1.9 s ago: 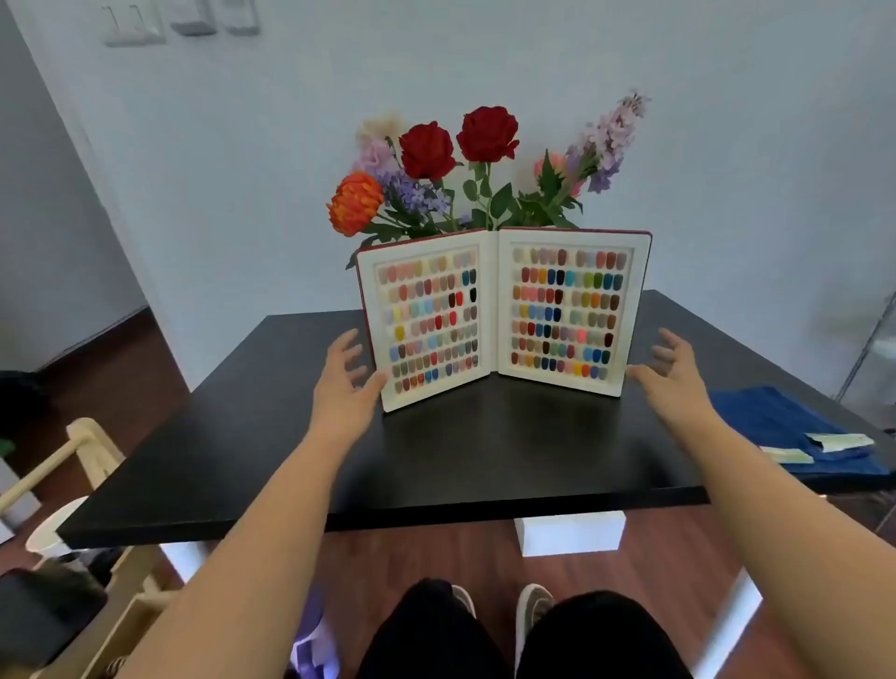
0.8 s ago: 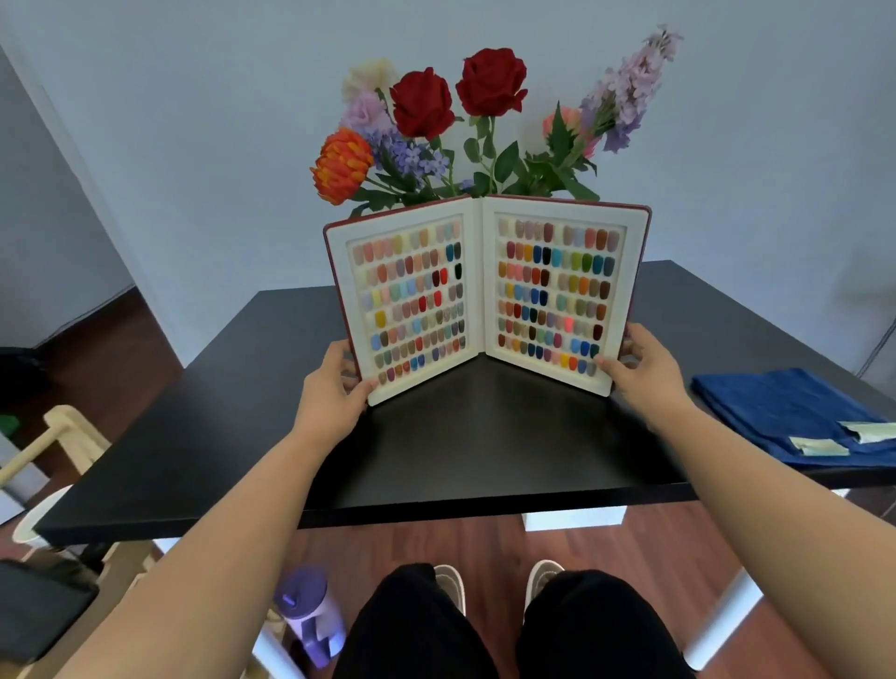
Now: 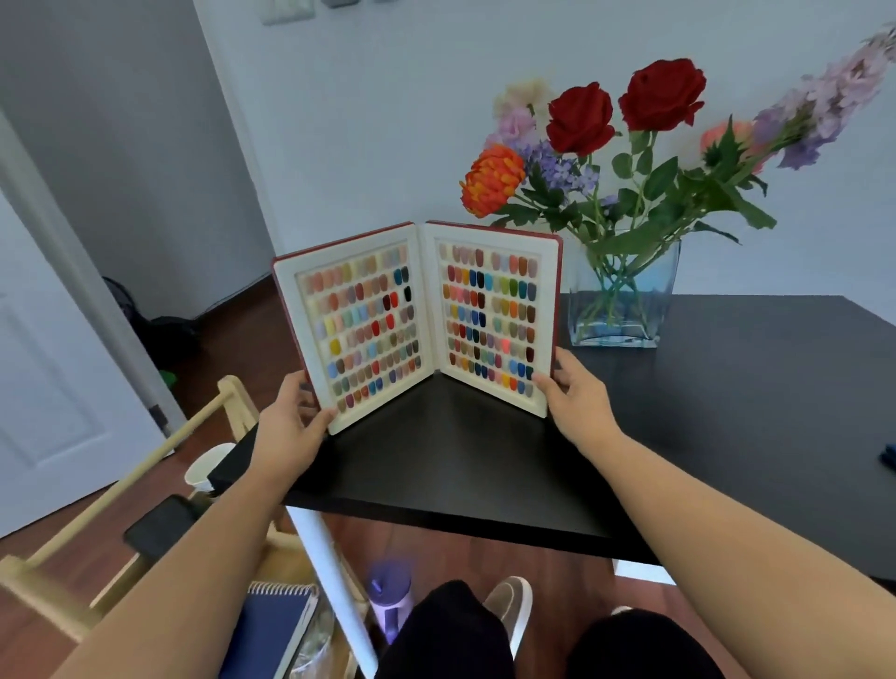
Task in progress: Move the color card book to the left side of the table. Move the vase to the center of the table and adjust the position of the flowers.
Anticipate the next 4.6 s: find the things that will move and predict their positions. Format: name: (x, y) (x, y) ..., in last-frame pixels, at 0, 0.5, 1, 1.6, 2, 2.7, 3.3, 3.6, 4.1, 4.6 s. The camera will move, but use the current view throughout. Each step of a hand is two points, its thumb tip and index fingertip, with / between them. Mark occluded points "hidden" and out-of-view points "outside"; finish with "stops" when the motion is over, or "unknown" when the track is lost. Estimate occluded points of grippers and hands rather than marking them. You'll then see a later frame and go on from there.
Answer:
nail color card book: (427, 311) (400, 290) (407, 265) (429, 250) (435, 245) (439, 242) (462, 226) stops
left hand: (334, 409)/(314, 377) (336, 384)/(310, 349) (353, 345)/(335, 317) (376, 320)/(362, 295) (382, 311)/(371, 288) (394, 327)/(375, 303) (542, 315)/(544, 307) (579, 285)/(569, 269) (580, 267)/(573, 263) (577, 263)/(572, 261)
right hand: (534, 374)/(538, 348) (494, 342)/(500, 320) (489, 307)/(493, 290) (508, 289)/(513, 280) (513, 283)/(517, 272) (518, 296)/(528, 285) (594, 317)/(581, 311) (698, 292)/(684, 285) (679, 276)/(659, 275) (681, 274)/(662, 268)

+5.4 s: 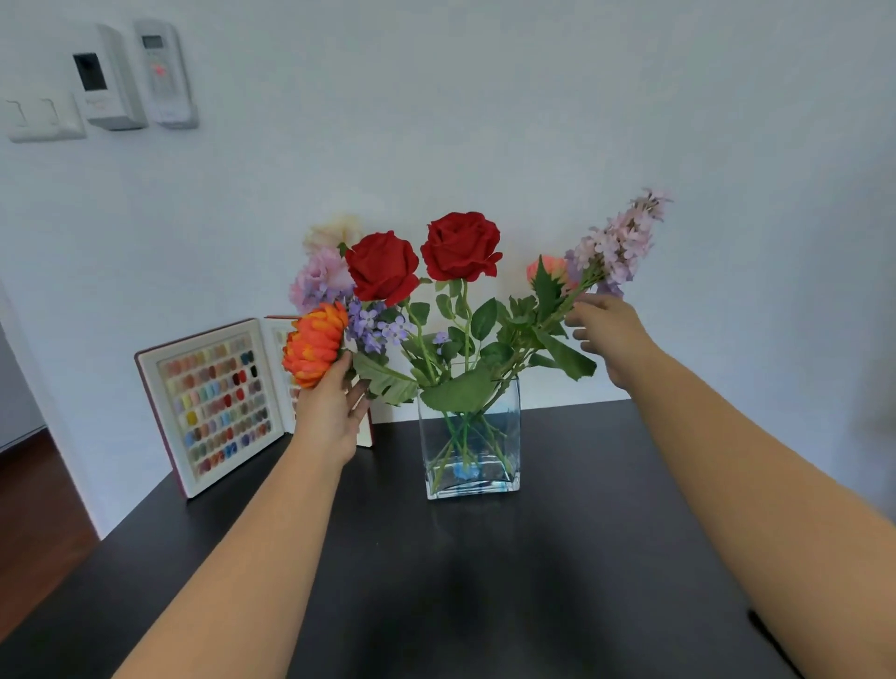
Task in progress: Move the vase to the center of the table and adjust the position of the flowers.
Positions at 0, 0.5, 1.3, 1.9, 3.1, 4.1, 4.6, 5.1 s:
pale pink flower spike: (626, 238) (574, 191) outside outside (410, 134) (422, 155) (451, 227) (452, 237)
orange chrysanthemum: (315, 343) (314, 303) (340, 238) (349, 251) (328, 328) stops
left hand: (351, 353)/(352, 349) (346, 318)/(310, 308) (358, 269)/(338, 253) (372, 250)/(372, 218) (422, 279)/(410, 223) (401, 261)/(396, 227) (399, 265)/(396, 229) (395, 268)/(396, 232)
right hand: (569, 316)/(570, 299) (540, 277)/(532, 271) (630, 121)/(620, 112) (566, 115)/(554, 110) (434, 219)/(435, 222) (446, 232)/(442, 235) (460, 291)/(461, 281) (475, 313)/(469, 317)

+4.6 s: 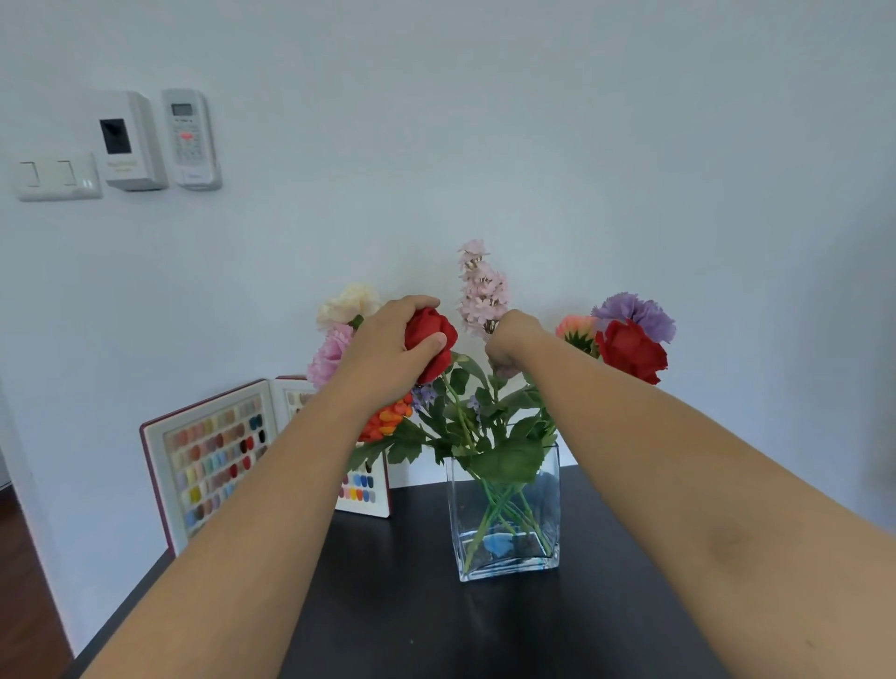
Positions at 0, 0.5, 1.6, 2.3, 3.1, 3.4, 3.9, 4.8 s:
pale pink flower spike: (482, 288) (482, 298) (515, 292) stops
orange chrysanthemum: (388, 417) (388, 417) (388, 417) (388, 417) (415, 366) (417, 357) (412, 351) (393, 370)
red rose: (430, 343) (429, 346) (421, 344) (421, 344) (463, 328) (468, 325) (473, 317) (495, 322)
red rose: (631, 351) (631, 351) (631, 351) (625, 342) (565, 243) (548, 292) (548, 305) (532, 313)
left hand: (442, 333)/(436, 295) (437, 335)/(436, 298) (393, 394)/(364, 340) (455, 454)/(414, 431) (486, 439)/(427, 378) (492, 440)/(432, 375) (479, 436)/(436, 368) (469, 451)/(425, 404)
right hand: (491, 353)/(495, 344) (508, 376)/(504, 381) (634, 457)/(617, 445) (555, 408)/(558, 417) (555, 345)/(548, 329) (542, 385)/(535, 375) (522, 404)/(523, 392) (523, 423)/(522, 408)

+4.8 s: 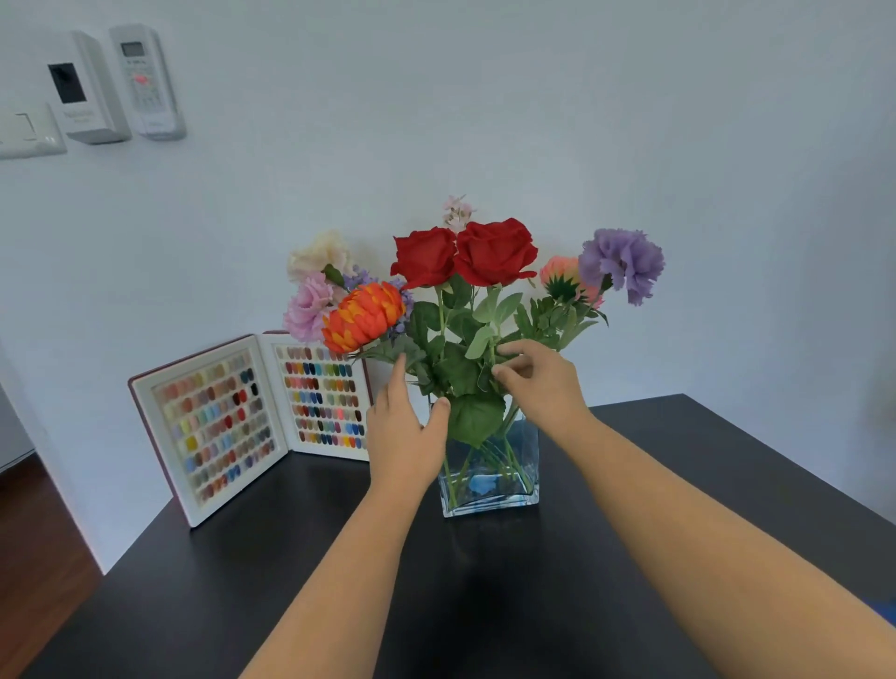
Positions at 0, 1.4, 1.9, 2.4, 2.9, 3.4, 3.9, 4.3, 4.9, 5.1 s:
orange chrysanthemum: (364, 318) (398, 270) (376, 302) (357, 350) stops
red rose: (424, 258) (424, 258) (424, 258) (424, 258) (424, 260) (416, 262) (417, 263) (409, 262) (400, 262) (395, 263)
red rose: (496, 252) (502, 250) (502, 250) (502, 250) (478, 254) (470, 253) (476, 244) (460, 246) (447, 249) (444, 252)
coral pink chrysanthemum: (568, 281) (568, 281) (568, 281) (568, 281) (568, 281) (568, 281) (588, 260) (613, 206) (571, 141) (549, 191)
purple carnation: (622, 262) (543, 215) (556, 214) (547, 215) (539, 217) (529, 217) (543, 228) (519, 225) (487, 218) (477, 220)
left hand: (441, 394)/(398, 351) (421, 344)/(414, 326) (434, 362)/(416, 353) (506, 419)/(461, 359) (511, 355)/(502, 353) (501, 350)/(494, 351) (491, 350)/(487, 354) (484, 344)/(478, 353) (486, 336)/(482, 350) (480, 337)/(479, 351)
right hand: (497, 367)/(497, 352) (518, 348)/(510, 351) (515, 354)/(518, 325) (546, 350)/(522, 323) (545, 355)/(511, 328) (533, 353)/(527, 363) (516, 344)/(520, 337) (540, 305)/(538, 305) (532, 271)/(535, 268) (517, 308)/(522, 306)

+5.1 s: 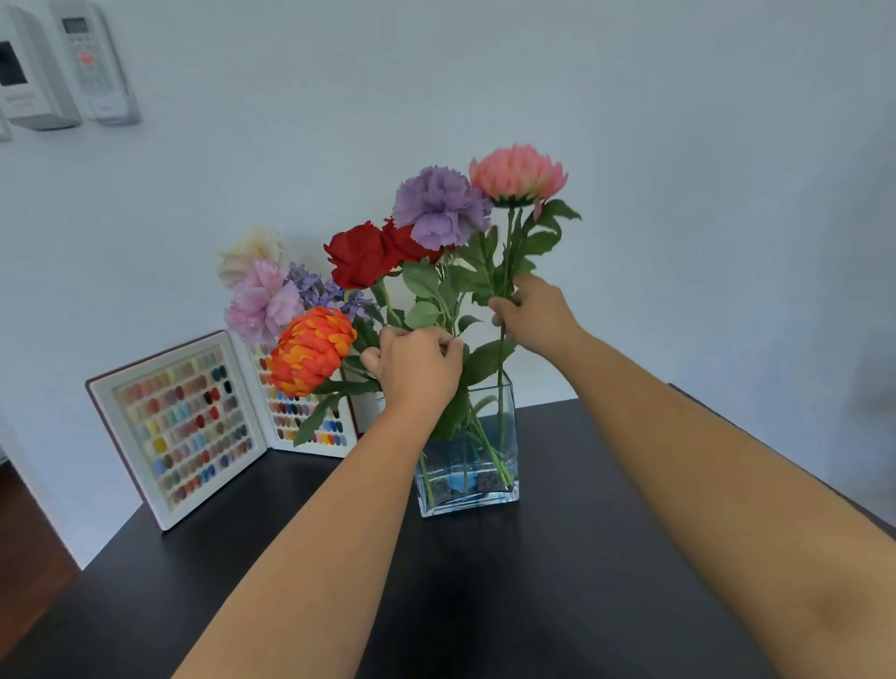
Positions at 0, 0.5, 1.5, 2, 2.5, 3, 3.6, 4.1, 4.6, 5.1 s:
orange chrysanthemum: (311, 351) (311, 351) (301, 357) (396, 302) (427, 301) (434, 297) (426, 275) (433, 273) (485, 268) (453, 284)
red rose: (360, 255) (374, 253) (377, 251) (424, 234) (461, 234) (462, 230) (461, 227) (473, 229) (472, 225) (441, 232)
red rose: (412, 242) (434, 236) (435, 241) (477, 231) (510, 217) (511, 213) (509, 206) (503, 214) (498, 222) (470, 219)
coral pink chrysanthemum: (518, 175) (556, 222) (563, 257) (562, 256) (561, 252) (560, 248) (552, 244) (564, 245) (575, 244) (537, 241)
purple carnation: (441, 207) (472, 209) (493, 224) (536, 208) (603, 245) (605, 240) (593, 240) (598, 250) (580, 223) (526, 213)
pink carnation: (263, 304) (263, 304) (263, 304) (263, 304) (263, 304) (263, 304) (263, 304) (315, 265) (334, 221) (351, 214)
cream carnation: (251, 255) (251, 255) (251, 255) (251, 255) (251, 255) (251, 255) (251, 255) (266, 239) (329, 178) (352, 180)
purple lilac sprig: (323, 293) (323, 293) (323, 293) (323, 293) (323, 293) (323, 293) (323, 293) (362, 276) (395, 271) (380, 276)
left hand: (453, 332)/(453, 346) (463, 337)/(469, 343) (361, 407)/(361, 385) (431, 358)/(442, 342) (456, 367)/(464, 341) (454, 375)/(462, 346) (383, 396)/(365, 378) (444, 369)/(408, 335) (409, 351)/(397, 309) (428, 372)/(421, 339)
right hand: (492, 300)/(498, 298) (507, 331)/(502, 336) (457, 422)/(456, 412) (437, 399)/(448, 378) (460, 367)/(472, 384) (455, 362)/(530, 334) (452, 355)/(541, 318) (463, 356)/(545, 315) (481, 354)/(535, 321) (489, 363)/(503, 312)

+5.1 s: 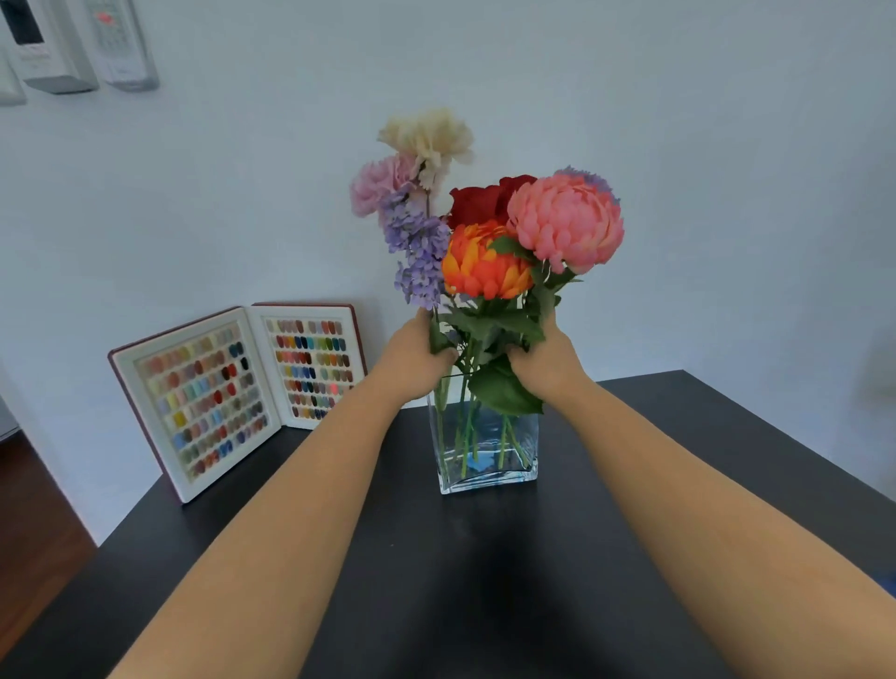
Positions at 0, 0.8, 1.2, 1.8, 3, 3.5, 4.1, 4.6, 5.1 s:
orange chrysanthemum: (486, 260) (465, 269) (452, 271) (453, 275) (389, 259) (374, 278) (355, 298) (359, 298) (347, 294)
red rose: (476, 207) (448, 212) (448, 212) (448, 212) (448, 212) (448, 212) (498, 222) (476, 225) (415, 238)
red rose: (515, 192) (537, 204) stops
coral pink chrysanthemum: (566, 221) (573, 206) (542, 218) (576, 240) (637, 218) stops
purple carnation: (588, 182) (597, 213) stops
pink carnation: (385, 186) (370, 190) (358, 194) (402, 197) stops
cream carnation: (427, 137) (404, 137) (390, 142) (424, 155) stops
purple lilac sprig: (417, 249) (391, 250) (382, 251) (444, 261) stops
left hand: (453, 351)/(445, 319) (470, 337)/(442, 314) (460, 347)/(437, 320) (448, 356)/(413, 334) (434, 341)/(427, 353) (438, 352)/(421, 366) (427, 362)/(416, 381) (446, 358)/(436, 350) (469, 353)/(455, 345)
right hand: (513, 343)/(528, 292) (518, 323)/(505, 316) (527, 335)/(505, 317) (523, 337)/(528, 319) (571, 333)/(572, 344) (584, 360)/(592, 342) (487, 320)/(487, 327) (476, 328)/(475, 317) (455, 331)/(453, 318)

